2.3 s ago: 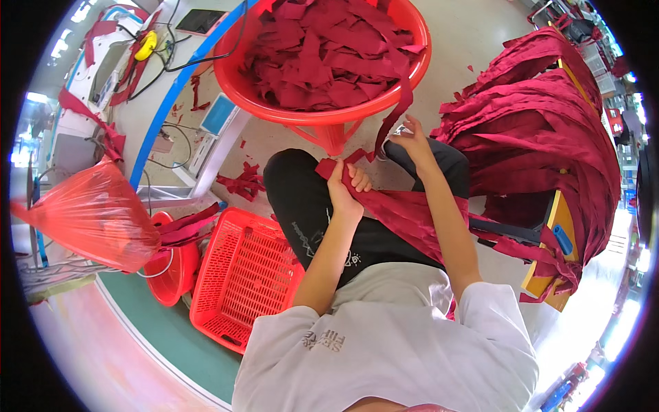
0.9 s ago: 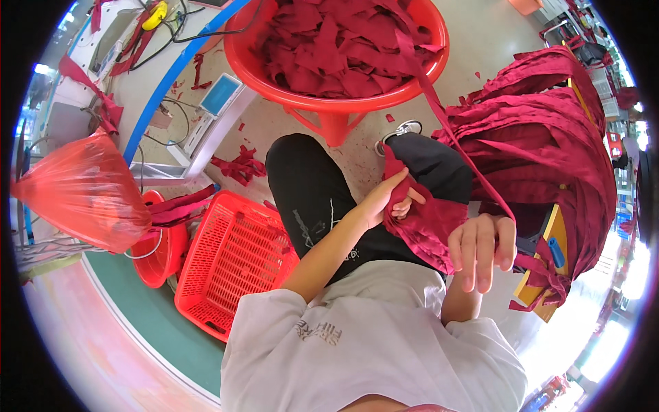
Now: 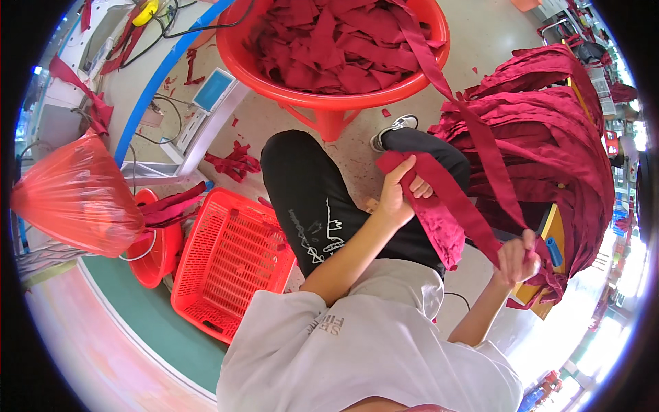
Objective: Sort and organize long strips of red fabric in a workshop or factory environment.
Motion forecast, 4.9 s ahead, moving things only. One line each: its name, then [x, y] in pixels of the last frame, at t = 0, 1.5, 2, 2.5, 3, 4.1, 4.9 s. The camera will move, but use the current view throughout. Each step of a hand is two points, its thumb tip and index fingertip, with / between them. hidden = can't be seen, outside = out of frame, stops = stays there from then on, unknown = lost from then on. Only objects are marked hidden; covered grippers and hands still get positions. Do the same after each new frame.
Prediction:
bundle of red fabric strips: [437, 218] [435, 238] [430, 238] [413, 228] [412, 227] [405, 220] [406, 203]
long red fabric strip: [489, 160] [425, 116] [406, 121] [412, 116] [407, 112] [407, 113] [400, 131]
left hand: [410, 156]/[416, 177] [441, 234]/[440, 229] [408, 199]/[419, 204] [407, 180]/[407, 199] [394, 174]/[407, 181] [379, 153]/[397, 165] [352, 142]/[363, 163]
right hand: [538, 254]/[530, 245] [445, 162]/[446, 151] [444, 177]/[446, 156] [417, 196]/[417, 170] [407, 202]/[417, 177] [389, 171]/[385, 178] [428, 225]/[436, 214]

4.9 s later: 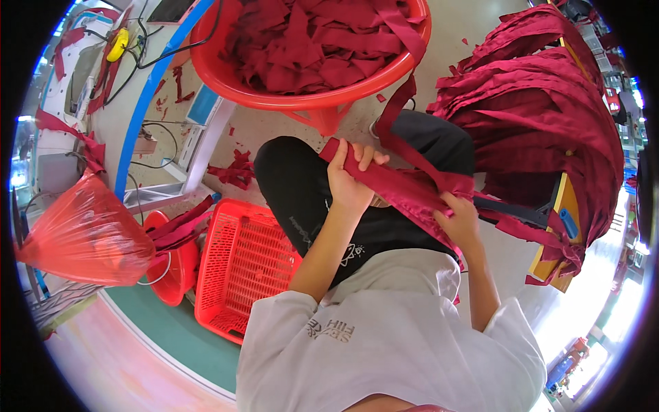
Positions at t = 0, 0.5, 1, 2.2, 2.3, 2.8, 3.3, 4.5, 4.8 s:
bundle of red fabric strips: [407, 194] [428, 196] [414, 192] [418, 193] [417, 193] [404, 202] [415, 203] [417, 195] [414, 194]
long red fabric strip: [391, 118] [476, 278] hidden hidden hidden hidden hidden hidden hidden
long red fabric strip: hidden hidden hidden [486, 144] [479, 148] [386, 90] [390, 103] [459, 132] [479, 262]
left hand: [343, 138]/[357, 158] [335, 127]/[343, 149] [328, 130]/[340, 149] [335, 135]/[347, 151] [336, 135]/[347, 151] [344, 134]/[369, 147] [359, 141]/[380, 146] [324, 134]/[335, 156] [317, 137]/[329, 157]
right hand: [435, 211]/[442, 198] [458, 327]/[458, 327] [456, 120]/[454, 112] [599, 260]/[589, 288] [589, 295]/[573, 314] [361, 149]/[363, 150] [376, 157]/[373, 147] [486, 250]/[490, 245] [470, 303]/[472, 303]

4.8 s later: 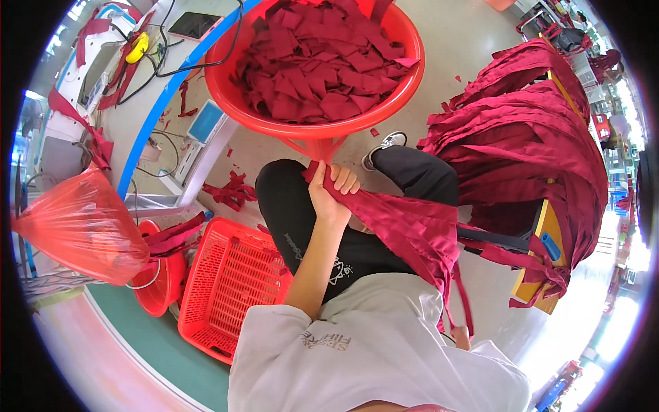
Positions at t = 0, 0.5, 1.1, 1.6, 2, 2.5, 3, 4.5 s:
bundle of red fabric strips: [407, 221] [408, 224] [409, 226] [408, 227] [399, 230] [404, 231] [412, 243] [407, 223]
long red fabric strip: hidden hidden [509, 60] [409, 152] [369, 137] [396, 134] [393, 142] hidden
left hand: [322, 160]/[332, 180] [334, 159]/[343, 176] [340, 162]/[348, 178] [346, 160]/[357, 179] [351, 162]/[374, 173] [351, 165]/[374, 167] [347, 165]/[369, 176] [335, 162]/[344, 177]
right hand: [450, 332]/[453, 333] [448, 115]/[444, 107] [571, 116]/[587, 117] [471, 174]/[469, 160] [374, 171]/[366, 174] [376, 186]/[375, 193] [380, 215]/[382, 212] [394, 87]/[387, 79]

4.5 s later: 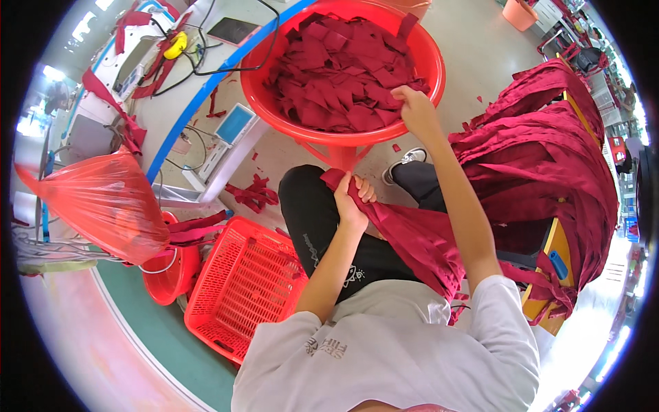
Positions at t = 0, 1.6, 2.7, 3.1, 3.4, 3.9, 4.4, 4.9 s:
bundle of red fabric strips: [414, 233] [415, 236] [405, 238] [408, 235] [415, 231] [420, 236] [398, 233] [405, 233]
long red fabric strip: [399, 93] [485, 187] [408, 134] [409, 166] [466, 196] hidden hidden hidden
left hand: [348, 174]/[356, 188] [353, 175]/[359, 189] [366, 177]/[385, 181] [350, 177]/[367, 186] [348, 174]/[355, 190] stops

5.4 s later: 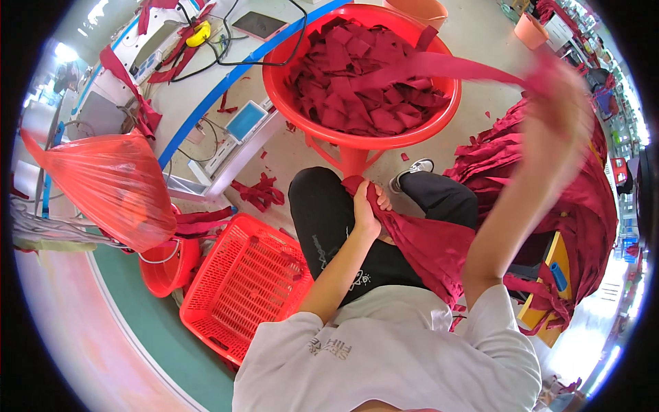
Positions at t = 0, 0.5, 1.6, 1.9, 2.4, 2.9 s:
bundle of red fabric strips: [427, 242] [420, 245] [418, 249] [414, 235] [422, 236] [423, 240]
long red fabric strip: [448, 67] [393, 141] [398, 148] [433, 174] [469, 323] hidden
left hand: [365, 180]/[374, 194] [366, 176]/[382, 187] [385, 183]/[402, 192] [356, 180]/[367, 196] [355, 174]/[364, 188] [362, 177]/[370, 192]
right hand: [569, 106]/[562, 82] [411, 194]/[407, 189] [399, 217]/[406, 222] [437, 235]/[445, 231] [465, 342]/[469, 343] [471, 183]/[471, 179]

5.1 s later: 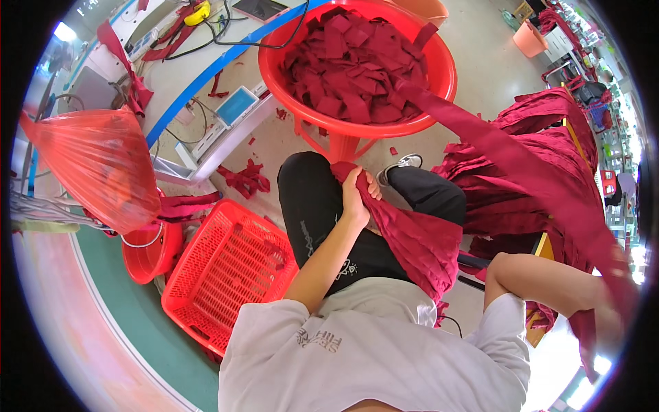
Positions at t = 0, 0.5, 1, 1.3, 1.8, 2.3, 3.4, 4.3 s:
bundle of red fabric strips: [414, 235] [404, 239] [401, 231] [404, 234] [409, 230] [410, 229] [411, 233] [402, 230]
long red fabric strip: [515, 160] [393, 143] [392, 156] [395, 160] [448, 179] hidden hidden hidden
long red fabric strip: hidden hidden hidden hidden hidden hidden [459, 106] [405, 129]
left hand: [348, 171]/[357, 184] [351, 169]/[367, 177] [347, 164]/[375, 171] [360, 171]/[375, 179] [355, 169]/[360, 185] [350, 164]/[356, 179] [354, 168]/[361, 183] [374, 180]/[384, 189]
right hand: [553, 259]/[550, 263] [376, 205]/[382, 208] [396, 205]/[402, 211] [395, 207]/[403, 211] [461, 273]/[463, 271] [453, 348]/[453, 350] [519, 120]/[519, 109] [374, 164]/[374, 160]

